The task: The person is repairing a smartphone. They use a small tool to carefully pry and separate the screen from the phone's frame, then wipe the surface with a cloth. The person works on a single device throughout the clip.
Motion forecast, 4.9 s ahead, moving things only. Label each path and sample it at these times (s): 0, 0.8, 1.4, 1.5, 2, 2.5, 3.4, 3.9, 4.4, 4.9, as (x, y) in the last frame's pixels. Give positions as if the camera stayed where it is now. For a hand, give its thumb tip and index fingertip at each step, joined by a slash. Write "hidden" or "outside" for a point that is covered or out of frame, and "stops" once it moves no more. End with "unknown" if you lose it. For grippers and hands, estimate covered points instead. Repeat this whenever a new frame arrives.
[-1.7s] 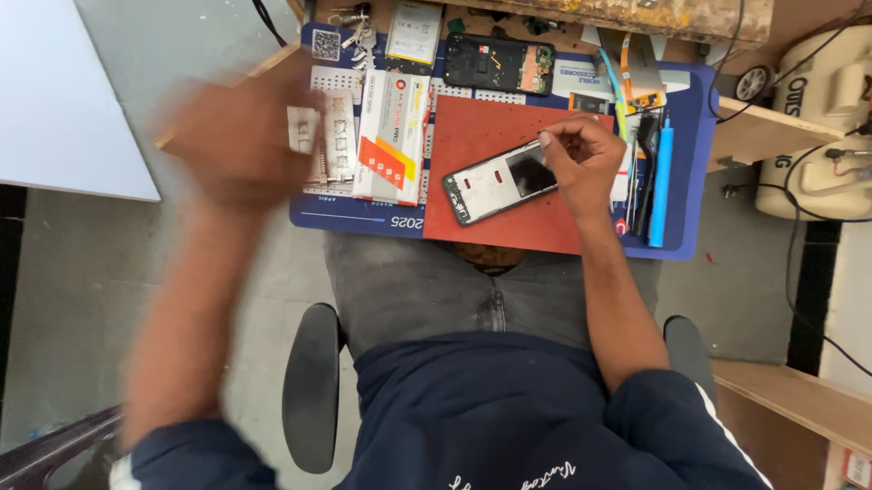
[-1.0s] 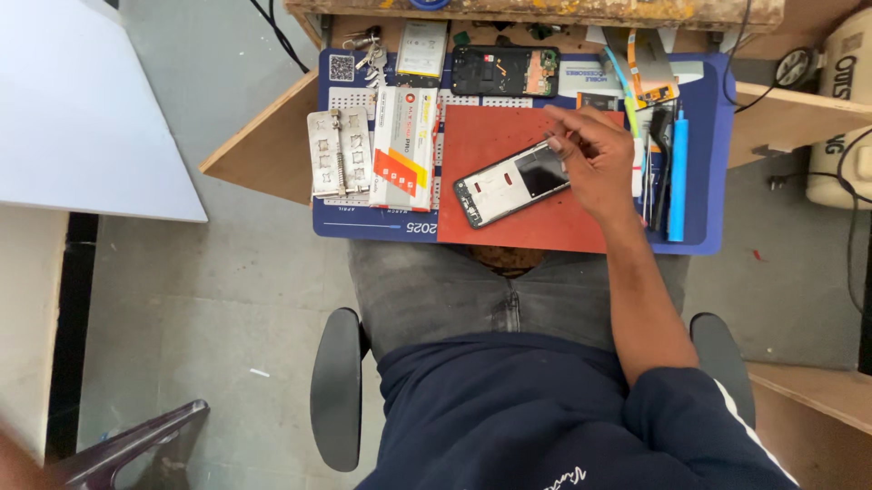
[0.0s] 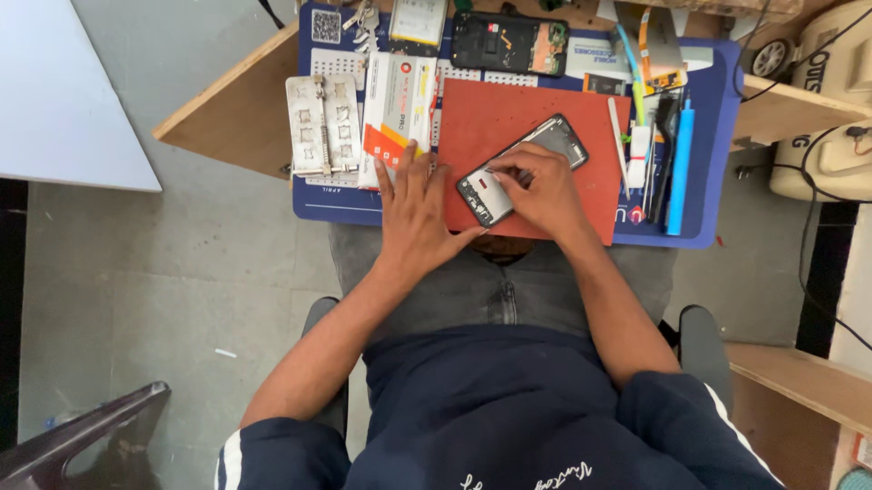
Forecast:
small thin metal pry blade: (490, 170) (462, 185) (462, 183) (463, 182) (476, 170) (477, 162) stops
left hand: (485, 231)/(446, 165) (494, 230)/(452, 178) (493, 216)/(453, 179) (492, 216)/(453, 178) (467, 195)/(453, 176) (467, 174)/(462, 168) (471, 187)/(461, 174) (451, 176)/(448, 175) stops
right hand: (496, 175)/(493, 162) (470, 187)/(469, 182) (470, 187)/(473, 181) (470, 188)/(472, 182) (482, 172)/(483, 166) (482, 162)/(483, 158) stops

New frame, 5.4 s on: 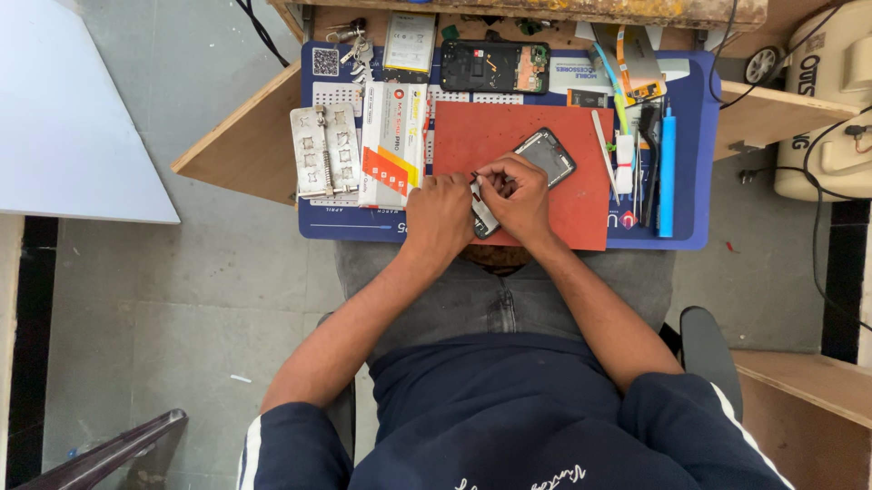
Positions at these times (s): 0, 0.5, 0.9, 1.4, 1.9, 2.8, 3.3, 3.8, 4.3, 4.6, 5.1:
left hand: (456, 207)/(454, 194) (459, 189)/(450, 188) (449, 204)/(451, 202) (451, 199)/(452, 193) (452, 202)/(453, 198) (458, 200)/(458, 197) (459, 195)/(459, 191) (472, 203)/(463, 191) (457, 196)/(456, 194) stops

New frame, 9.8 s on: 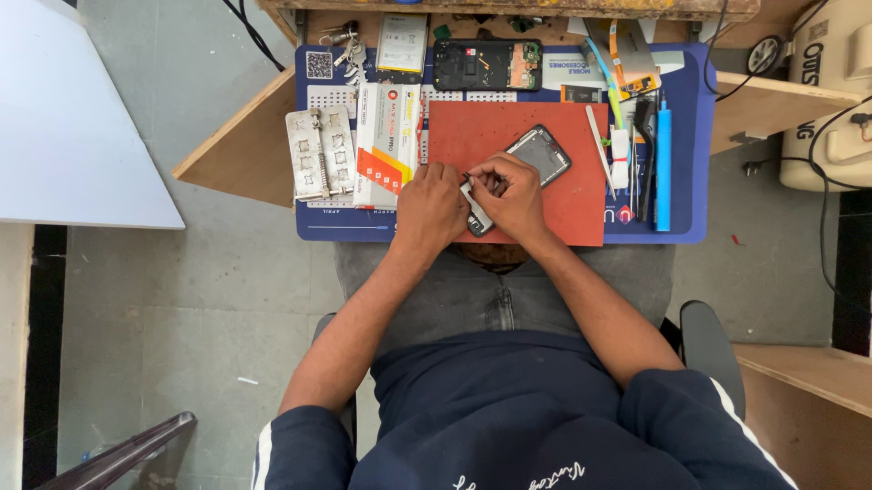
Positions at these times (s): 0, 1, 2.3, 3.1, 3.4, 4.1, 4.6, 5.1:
small thin metal pry blade: (467, 176) (468, 175) (455, 199) (457, 199) (464, 193) hidden hidden hidden
left hand: (457, 193)/(450, 185) (458, 194)/(439, 162) (482, 233)/(446, 190) (471, 229)/(448, 192) (478, 233)/(449, 193) (477, 233)/(449, 193) (484, 234)/(451, 191) (486, 236)/(451, 191)
right hand: (474, 179)/(474, 174) (474, 176)/(475, 173) (462, 200)/(466, 196) (464, 198)/(468, 195) (468, 195)/(472, 195) (464, 200)/(473, 198) (475, 191)/(483, 190) (486, 182)/(493, 182)

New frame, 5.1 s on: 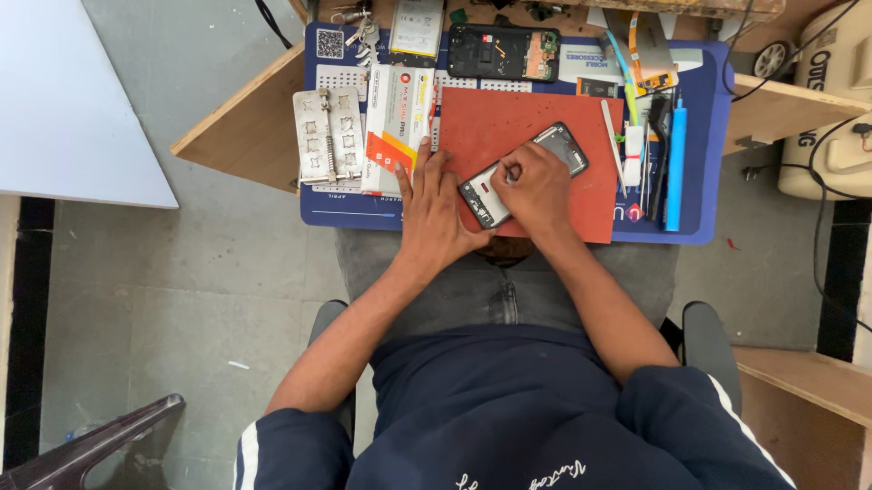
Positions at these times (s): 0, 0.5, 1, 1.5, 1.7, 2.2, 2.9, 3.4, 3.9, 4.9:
right hand: (490, 174)/(498, 174) (481, 180)/(489, 181) (479, 183)/(487, 186) (483, 179)/(493, 183) (483, 181)/(494, 185) (474, 189)/(484, 193) (485, 180)/(495, 184) (497, 173)/(507, 177) (508, 167)/(519, 173) (509, 166)/(517, 173)

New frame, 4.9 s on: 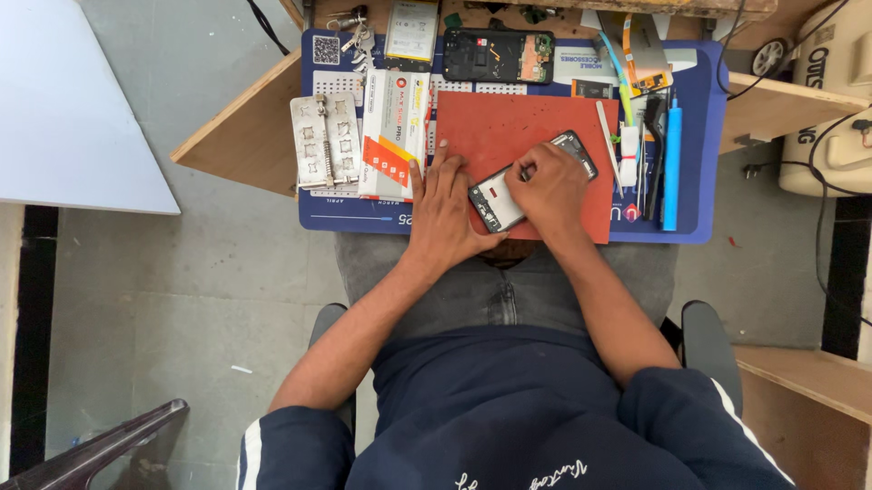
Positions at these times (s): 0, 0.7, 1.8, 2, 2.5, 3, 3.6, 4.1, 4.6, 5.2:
right hand: (508, 168)/(516, 175) (491, 180)/(500, 185) (488, 175)/(500, 173) (484, 184)/(493, 180) (501, 172)/(502, 170) (531, 158)/(523, 158) (521, 161)/(517, 162) (515, 165)/(511, 165) (512, 169)/(509, 166) (521, 161)/(517, 162)

